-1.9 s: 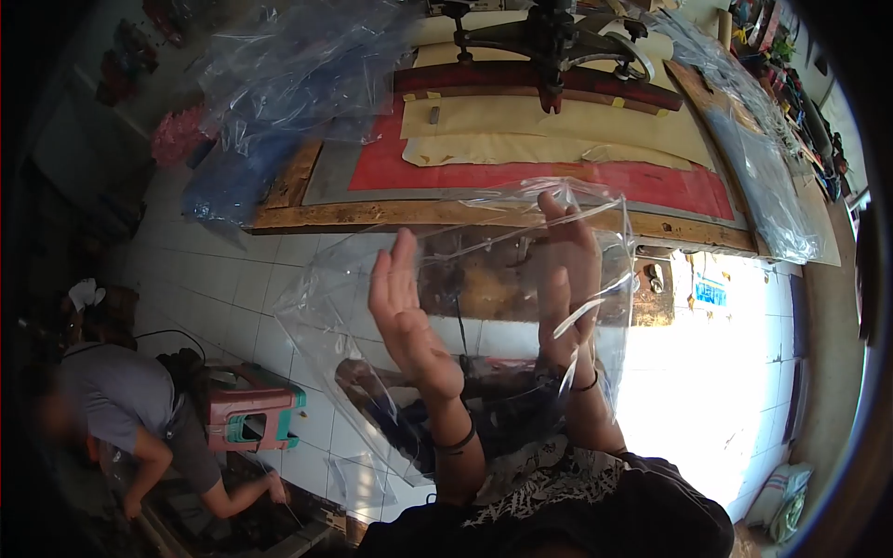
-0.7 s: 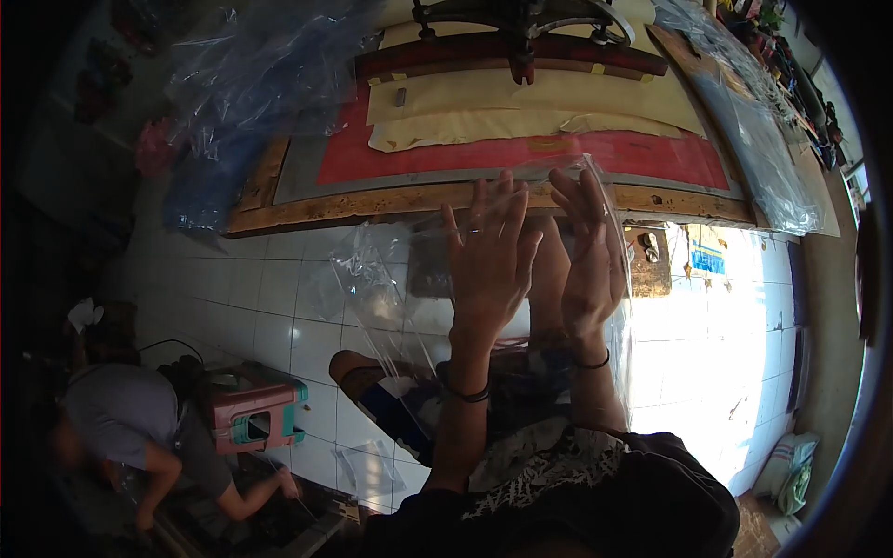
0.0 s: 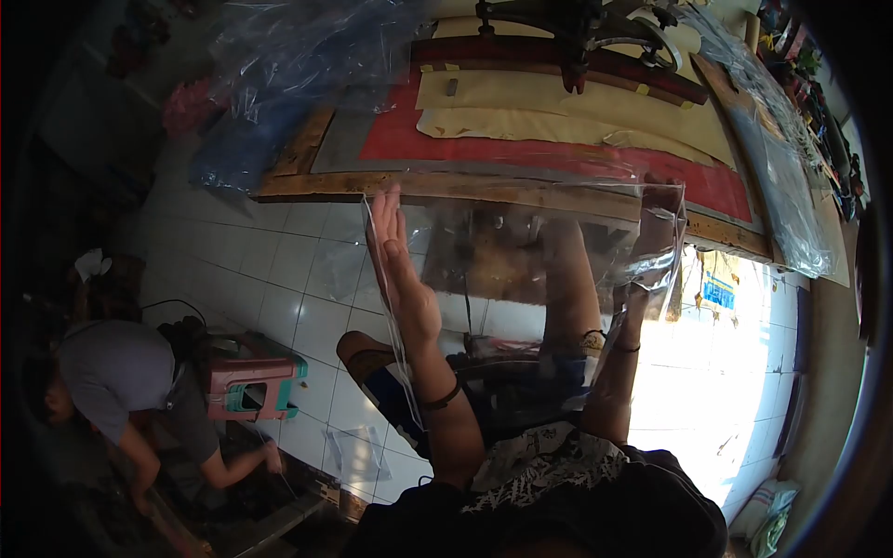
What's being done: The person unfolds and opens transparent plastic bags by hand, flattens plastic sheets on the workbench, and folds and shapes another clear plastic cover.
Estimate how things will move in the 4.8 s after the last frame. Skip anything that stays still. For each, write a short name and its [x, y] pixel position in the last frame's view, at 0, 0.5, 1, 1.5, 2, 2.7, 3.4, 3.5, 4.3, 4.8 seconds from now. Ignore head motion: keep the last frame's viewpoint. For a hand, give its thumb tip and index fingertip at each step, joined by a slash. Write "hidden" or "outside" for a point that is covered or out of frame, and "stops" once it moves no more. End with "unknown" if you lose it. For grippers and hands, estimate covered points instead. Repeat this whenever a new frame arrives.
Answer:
clear plastic bag: [519, 286] [518, 283] [511, 286] [497, 289] [480, 301] [481, 301] [466, 312] [467, 306] [471, 312] [452, 319]
left hand: [382, 246]/[378, 188] [383, 258]/[376, 195] [375, 240]/[386, 183] [316, 264]/[333, 194] [295, 307]/[287, 247] [321, 295]/[295, 276] [353, 314]/[318, 242] [382, 312]/[322, 248] [338, 312]/[322, 236] [312, 316]/[298, 256]
right hand: [638, 207]/[662, 180] [626, 249]/[650, 215] [620, 255]/[644, 219] [605, 248]/[629, 207] [587, 244]/[609, 201] [578, 254]/[599, 209] [563, 260]/[587, 212] [560, 261]/[585, 214] [500, 235]/[516, 182] [481, 363]/[479, 319]

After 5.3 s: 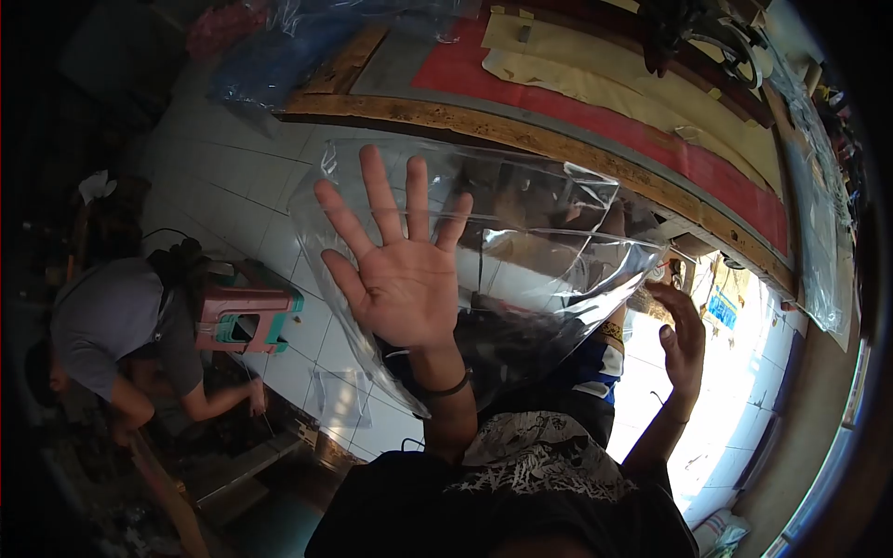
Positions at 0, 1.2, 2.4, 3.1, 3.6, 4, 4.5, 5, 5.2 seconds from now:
clear plastic bag: [467, 258] [440, 281] [605, 247] [647, 234] [678, 199] [680, 190] [668, 208] [703, 220] [693, 220]
left hand: [320, 256]/[319, 185] [469, 374]/[416, 192] [702, 301]/[731, 246] [542, 279]/[518, 202] [605, 158]/[537, 89] [602, 67]/[566, 59] [605, 69]/[569, 73] [661, 160]/[621, 103] [621, 209]/[601, 153]
right hand: [660, 331]/[659, 284] [594, 308]/[589, 219] [748, 268]/[757, 237] [764, 279]/[767, 240] [822, 255]/[810, 214] [805, 333]/[801, 298] [648, 313]/[662, 266] [633, 88]/[646, 56] [625, 92]/[629, 67]

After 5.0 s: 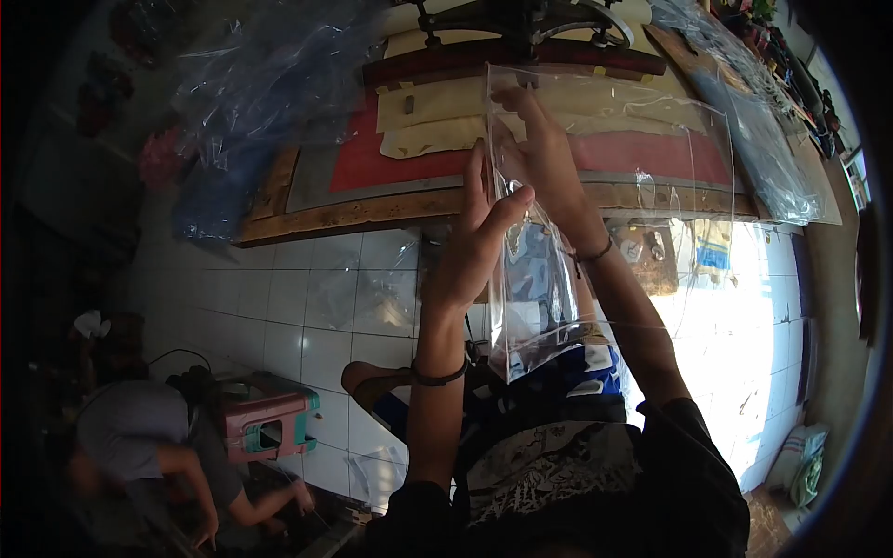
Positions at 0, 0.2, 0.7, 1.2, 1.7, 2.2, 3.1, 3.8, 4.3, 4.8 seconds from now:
clear plastic bag: [600, 209] [599, 211] [616, 194] [608, 189] [612, 193] [610, 190] [606, 190] [602, 201] [602, 196] [609, 192]
left hand: [520, 187]/[489, 142] [515, 239]/[493, 192] [504, 232]/[539, 225] [515, 232]/[528, 241] [521, 178]/[487, 157] [495, 114]/[511, 133] [480, 96]/[483, 89] [499, 126]/[499, 111] [491, 103]/[489, 95] [488, 99]/[494, 90]
right hand: [491, 125]/[495, 87] [497, 125]/[494, 99] [510, 141]/[498, 126] [534, 141]/[517, 112] [537, 147]/[523, 132] [538, 145]/[523, 121] [531, 145]/[517, 118] [536, 152]/[520, 130] [530, 152]/[518, 115] [536, 134]/[513, 106]

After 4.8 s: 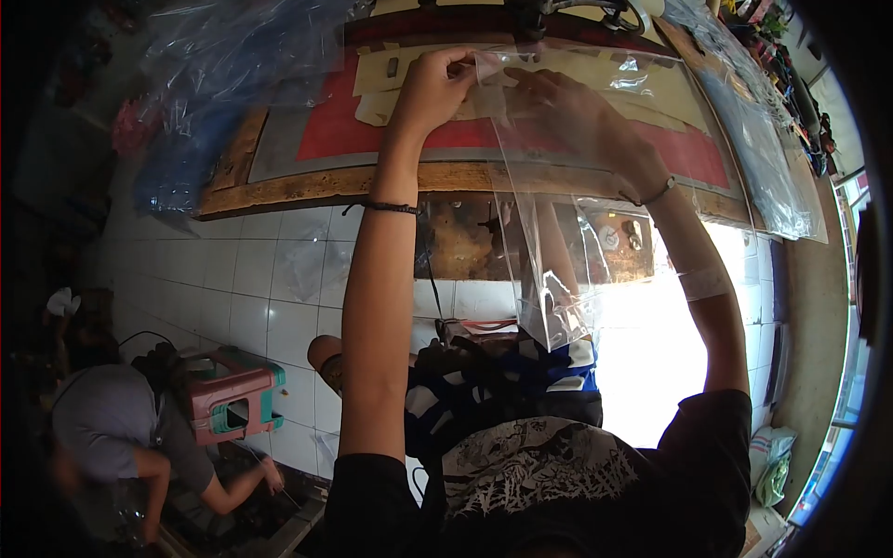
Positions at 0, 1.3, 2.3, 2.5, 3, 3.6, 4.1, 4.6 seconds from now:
clear plastic bag: [607, 181] [600, 175] [596, 177] [590, 176] [589, 184] [601, 184] [605, 193] [594, 191]
left hand: [483, 66]/[490, 58] [482, 71]/[478, 59] [484, 69]/[481, 62] [478, 65]/[473, 55] [496, 92]/[494, 117] [504, 97]/[484, 130] [522, 227]/[505, 229] [515, 244]/[503, 238]
right hand: [532, 110]/[510, 77] [531, 117]/[506, 100] [517, 105]/[501, 72] [520, 138]/[501, 93] [517, 157]/[509, 100] [530, 145]/[521, 80] [544, 138]/[526, 74] [541, 135]/[530, 74]

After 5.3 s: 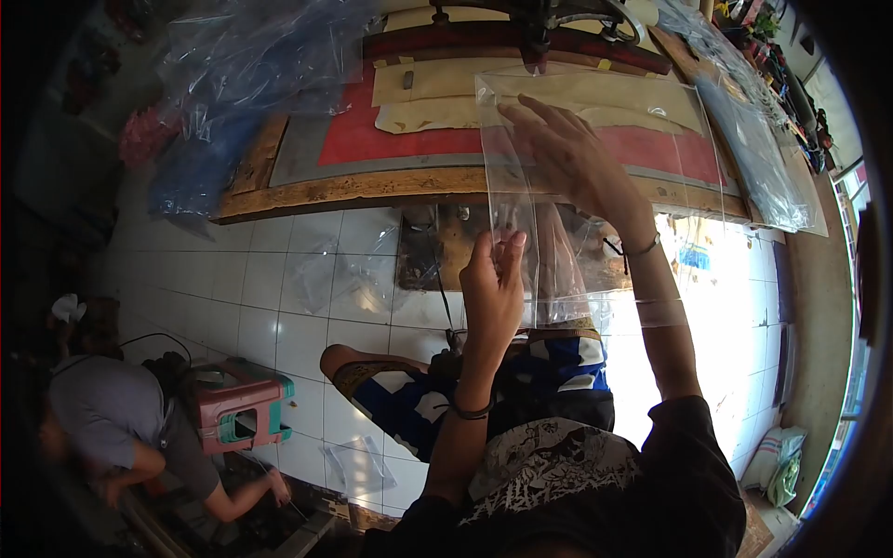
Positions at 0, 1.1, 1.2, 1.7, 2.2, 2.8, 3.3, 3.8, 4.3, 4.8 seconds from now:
clear plastic bag: [597, 198] [563, 199] [574, 223] [544, 303] [545, 292] [529, 305] [508, 302] [532, 279] [491, 157] [531, 212]
left hand: [518, 235]/[515, 242] [446, 274]/[423, 288] [449, 294]/[414, 308] [409, 356]/[351, 351] [491, 270]/[477, 270] [470, 316]/[437, 312] [392, 350]/[379, 352] [473, 266]/[477, 266] [337, 212]/[367, 213] [435, 287]/[450, 277]
right hand: [534, 153]/[510, 106] [719, 397]/[722, 300] [726, 327]/[760, 157] [636, 239]/[634, 209] [551, 233]/[545, 216] [558, 244]/[528, 170] [584, 188]/[572, 167] [523, 174]/[504, 134] [715, 236]/[675, 205] [697, 257]/[677, 241]

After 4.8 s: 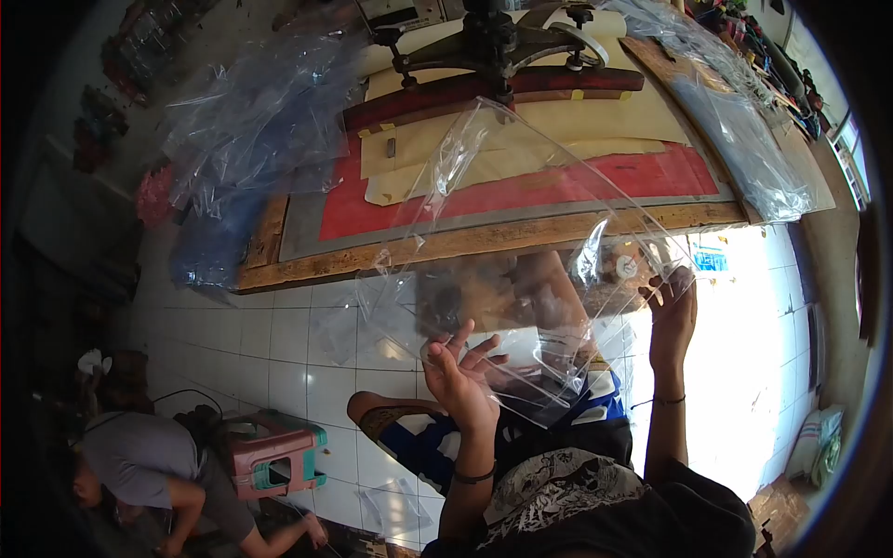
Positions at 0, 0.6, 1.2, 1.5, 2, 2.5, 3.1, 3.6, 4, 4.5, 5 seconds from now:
clear plastic bag: [516, 265] [524, 278] [531, 285] [527, 286] [541, 295] [564, 295] [551, 320] [544, 272] [587, 322] [615, 346] [617, 344]
left hand: [431, 347]/[447, 335] [449, 350]/[460, 337] [450, 352]/[459, 343] [462, 358]/[472, 351] [478, 369]/[487, 367] [473, 418]/[459, 414] [532, 311]/[541, 257] [434, 288]/[406, 206] [513, 343]/[506, 238] [569, 393]/[585, 270] [564, 350]/[534, 317]
right hand: [692, 278]/[671, 263] [647, 301]/[650, 275] [625, 317]/[625, 273] [624, 320]/[625, 279] [617, 310]/[628, 253] [624, 305]/[616, 238] [653, 301]/[651, 244] [678, 291]/[661, 286] [621, 359]/[592, 323] [530, 358]/[506, 303] [529, 351]/[508, 310]

